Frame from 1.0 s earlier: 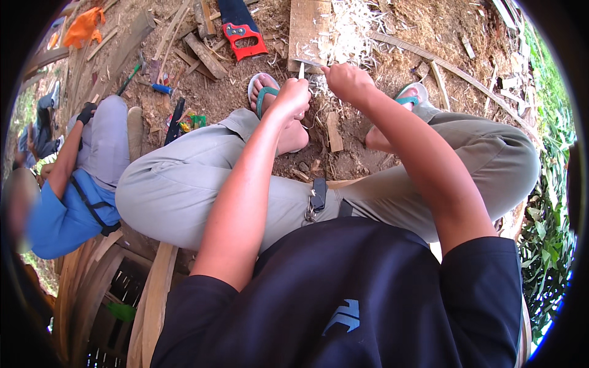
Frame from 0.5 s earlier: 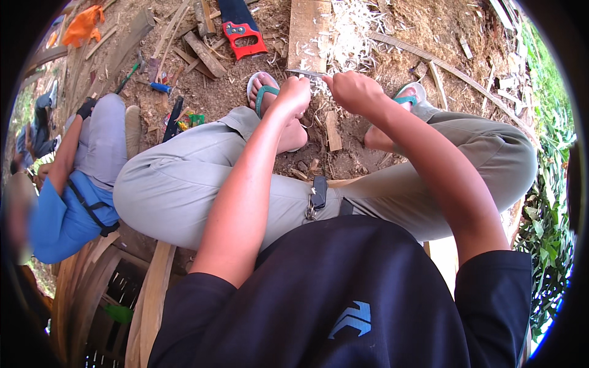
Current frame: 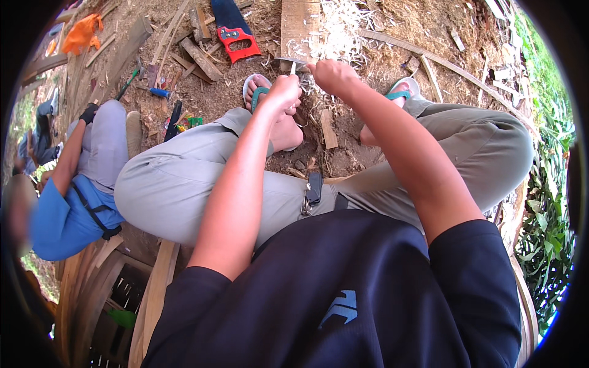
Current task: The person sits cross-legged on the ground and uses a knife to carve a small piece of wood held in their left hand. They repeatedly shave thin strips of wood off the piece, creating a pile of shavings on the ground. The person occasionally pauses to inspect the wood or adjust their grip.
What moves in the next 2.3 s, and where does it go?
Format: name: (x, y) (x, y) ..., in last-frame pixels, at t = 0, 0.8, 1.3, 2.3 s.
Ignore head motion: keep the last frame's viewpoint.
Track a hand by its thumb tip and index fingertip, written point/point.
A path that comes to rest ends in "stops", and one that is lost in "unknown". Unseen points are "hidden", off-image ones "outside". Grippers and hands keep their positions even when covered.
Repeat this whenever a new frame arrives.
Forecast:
carving knife: (296, 62) (310, 63) (306, 73) (299, 75)
right hand: (309, 66)/(323, 78) (323, 68)/(337, 80) (319, 76)/(336, 90) (313, 79)/(329, 91)

